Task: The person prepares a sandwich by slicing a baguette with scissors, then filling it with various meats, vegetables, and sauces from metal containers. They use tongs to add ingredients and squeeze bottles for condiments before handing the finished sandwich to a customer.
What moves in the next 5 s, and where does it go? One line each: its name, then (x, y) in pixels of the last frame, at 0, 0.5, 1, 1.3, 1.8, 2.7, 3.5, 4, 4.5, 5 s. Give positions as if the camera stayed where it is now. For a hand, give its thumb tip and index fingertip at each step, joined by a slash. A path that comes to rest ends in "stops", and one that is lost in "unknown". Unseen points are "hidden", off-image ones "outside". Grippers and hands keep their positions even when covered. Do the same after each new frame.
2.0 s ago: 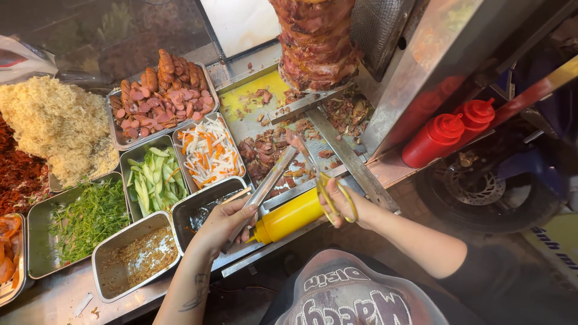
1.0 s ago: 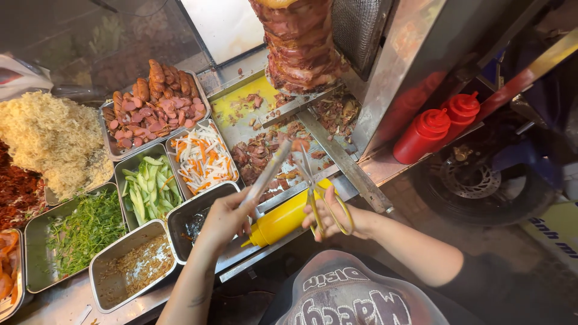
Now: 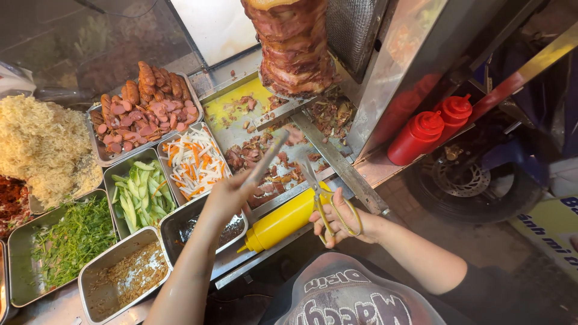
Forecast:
metal tongs: (262, 165) (252, 189) (252, 200) (233, 203) (219, 168) (238, 173) (246, 168) (251, 178) (240, 172) (249, 181)
yellow-handled scissors: (320, 193) (314, 185) (317, 186) (323, 188) (314, 195) (314, 190) (303, 188) (305, 178) (305, 185) (303, 179)
left hand: (256, 185)/(253, 170) (248, 218)/(249, 200) (246, 228)/(236, 211) (229, 214)/(224, 198) (210, 188)/(207, 176) (234, 190)/(225, 178) (232, 185)/(230, 181) (241, 197)/(242, 193) (228, 195)/(230, 194) (234, 200)/(241, 200)
right hand: (341, 187)/(312, 222) (336, 187)/(311, 215) (336, 183)/(321, 214) (344, 183)/(320, 216) (336, 191)/(313, 226) (336, 181)/(314, 217) (324, 182)/(293, 217) (316, 179)/(299, 196) (319, 182)/(302, 208) (322, 175)/(301, 206)

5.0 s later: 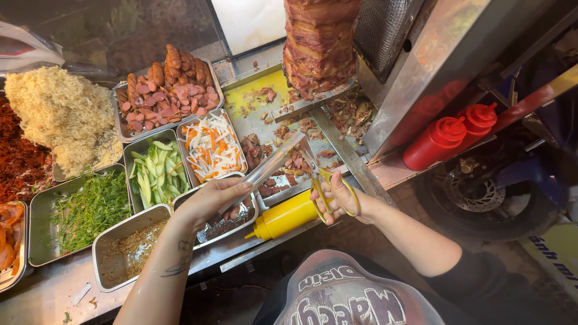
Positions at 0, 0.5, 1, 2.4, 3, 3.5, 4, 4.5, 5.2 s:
metal tongs: (266, 169) (269, 168) (245, 187) (248, 167) (268, 169) (256, 172) (254, 174) (253, 175) (233, 165)
yellow-handled scissors: (319, 172) (318, 179) (313, 190) (332, 174) (326, 181) (326, 177) (318, 181) (318, 179) (332, 173)
slice of roasted meat: hidden hidden hidden hidden (311, 143) (299, 142) (295, 145) (292, 143) hidden
left hand: (250, 185)/(256, 187) (253, 191)/(254, 202) (232, 204)/(221, 192) (235, 189)/(230, 169) (253, 191)/(251, 178) (244, 195)/(245, 184) (240, 198)/(239, 185) (240, 200)/(237, 186) (234, 182)/(221, 168)
right hand: (339, 170)/(313, 200) (327, 181)/(314, 201) (329, 184)/(311, 215) (343, 173)/(332, 200) (341, 188)/(318, 200) (338, 180)/(329, 203) (333, 190)/(313, 196) (332, 186)/(318, 204) (347, 174)/(329, 199)

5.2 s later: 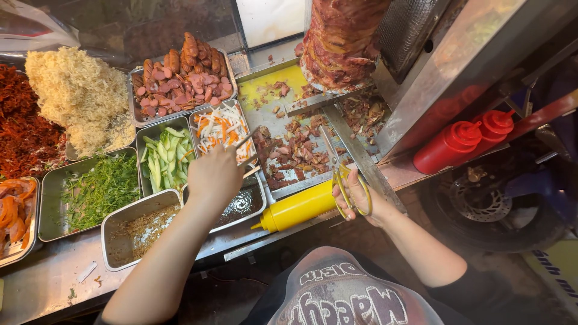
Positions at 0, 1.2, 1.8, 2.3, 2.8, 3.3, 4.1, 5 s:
metal tongs: (242, 153) (250, 151) (251, 141) (265, 165) (266, 170) (253, 172) (213, 175) (194, 246)
yellow-handled scissors: (339, 169) (341, 173) (330, 183) (325, 173) (318, 176) (323, 174) (289, 169) (290, 166)
slice of roasted meat: hidden hidden (291, 124) (301, 145) (301, 147) hidden hidden hidden
left hand: (242, 170)/(230, 156) (246, 162)/(235, 160) (240, 158)/(239, 150) (252, 184)/(251, 171) (254, 190)/(256, 179) (242, 191)/(239, 179) (201, 205)/(198, 188) (216, 282)/(189, 266)
right hand: (355, 170)/(334, 195) (361, 174)/(333, 201) (349, 187)/(323, 211) (339, 175)/(330, 201) (333, 186)/(317, 202) (350, 171)/(335, 204) (319, 148)/(281, 178) (322, 133)/(289, 166)

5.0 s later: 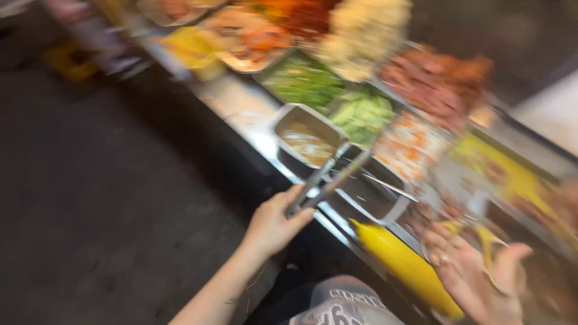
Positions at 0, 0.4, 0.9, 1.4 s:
metal tongs: (325, 181) (209, 222) (123, 221) (266, 127)
yellow-handled scissors: (470, 233) (307, 194) (241, 108) (243, 99)
left hand: (309, 214)/(307, 185) (210, 259)/(199, 237) (120, 246)/(120, 234) (209, 169)/(221, 155)
right hand: (527, 249)/(445, 226) (311, 199)/(298, 201) (242, 119)/(261, 114) (252, 142)/(270, 129)

